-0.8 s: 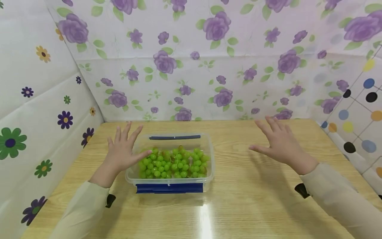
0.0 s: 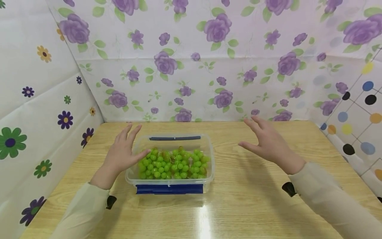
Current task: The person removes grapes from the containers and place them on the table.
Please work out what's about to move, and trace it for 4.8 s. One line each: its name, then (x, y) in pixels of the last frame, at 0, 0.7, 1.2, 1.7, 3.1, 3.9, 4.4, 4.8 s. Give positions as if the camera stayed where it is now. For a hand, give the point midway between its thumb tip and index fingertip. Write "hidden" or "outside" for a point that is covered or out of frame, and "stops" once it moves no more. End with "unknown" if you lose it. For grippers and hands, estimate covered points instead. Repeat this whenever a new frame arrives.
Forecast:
left hand: (145, 137) (144, 137) (143, 137) (141, 138) (141, 143) (138, 144) (135, 145) (135, 145)
right hand: (239, 131) (227, 132) (218, 135) (210, 136) (194, 143) (188, 146) (186, 149) (184, 151)

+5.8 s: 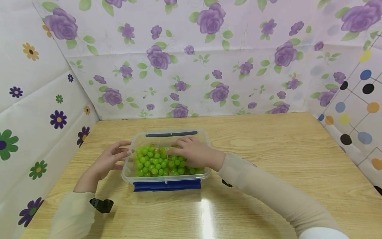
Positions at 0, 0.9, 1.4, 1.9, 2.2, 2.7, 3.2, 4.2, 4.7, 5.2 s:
right hand: (175, 155) (174, 162) (174, 163) (174, 162) (174, 163) (175, 163) (174, 163) (174, 162) (175, 160) (175, 159)

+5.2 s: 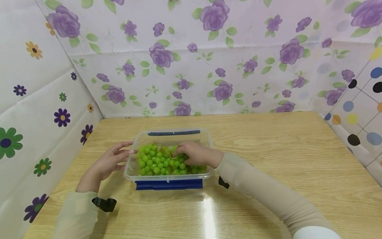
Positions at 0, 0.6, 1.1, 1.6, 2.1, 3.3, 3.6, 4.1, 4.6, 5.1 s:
bunch of green grapes: (178, 160) (178, 160) (178, 159) (178, 159) (177, 158) (180, 153) (181, 152) (184, 149) (189, 145) (192, 142)
right hand: (177, 158) (177, 157) (177, 156) (177, 154) (176, 153) (177, 147) (178, 146) (181, 143) (184, 139) (187, 135)

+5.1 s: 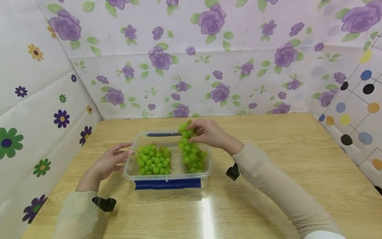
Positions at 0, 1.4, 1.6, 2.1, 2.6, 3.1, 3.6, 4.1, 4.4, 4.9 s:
bunch of green grapes: (190, 142) (202, 134) (205, 132) (211, 131) (215, 134) (219, 134) (223, 136) (226, 139) (228, 143) (226, 151)
right hand: (186, 135) (201, 128) (205, 127) (212, 125) (217, 127) (222, 127) (225, 129) (228, 132) (229, 136) (227, 143)

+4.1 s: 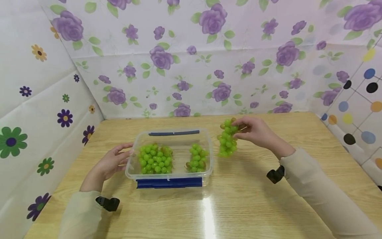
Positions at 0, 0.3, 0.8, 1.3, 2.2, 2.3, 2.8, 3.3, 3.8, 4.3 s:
bunch of green grapes: (227, 138) (229, 142) (226, 150) (225, 156) stops
right hand: (229, 132) (230, 135) (228, 143) (226, 147) stops

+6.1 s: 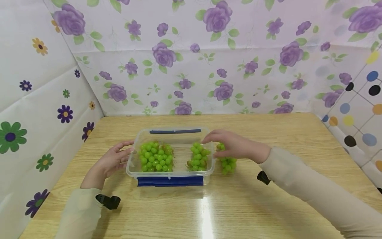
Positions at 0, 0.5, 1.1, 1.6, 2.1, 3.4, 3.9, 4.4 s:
right hand: (205, 150) (200, 154) (196, 159) (194, 161) (194, 162) (196, 162) stops

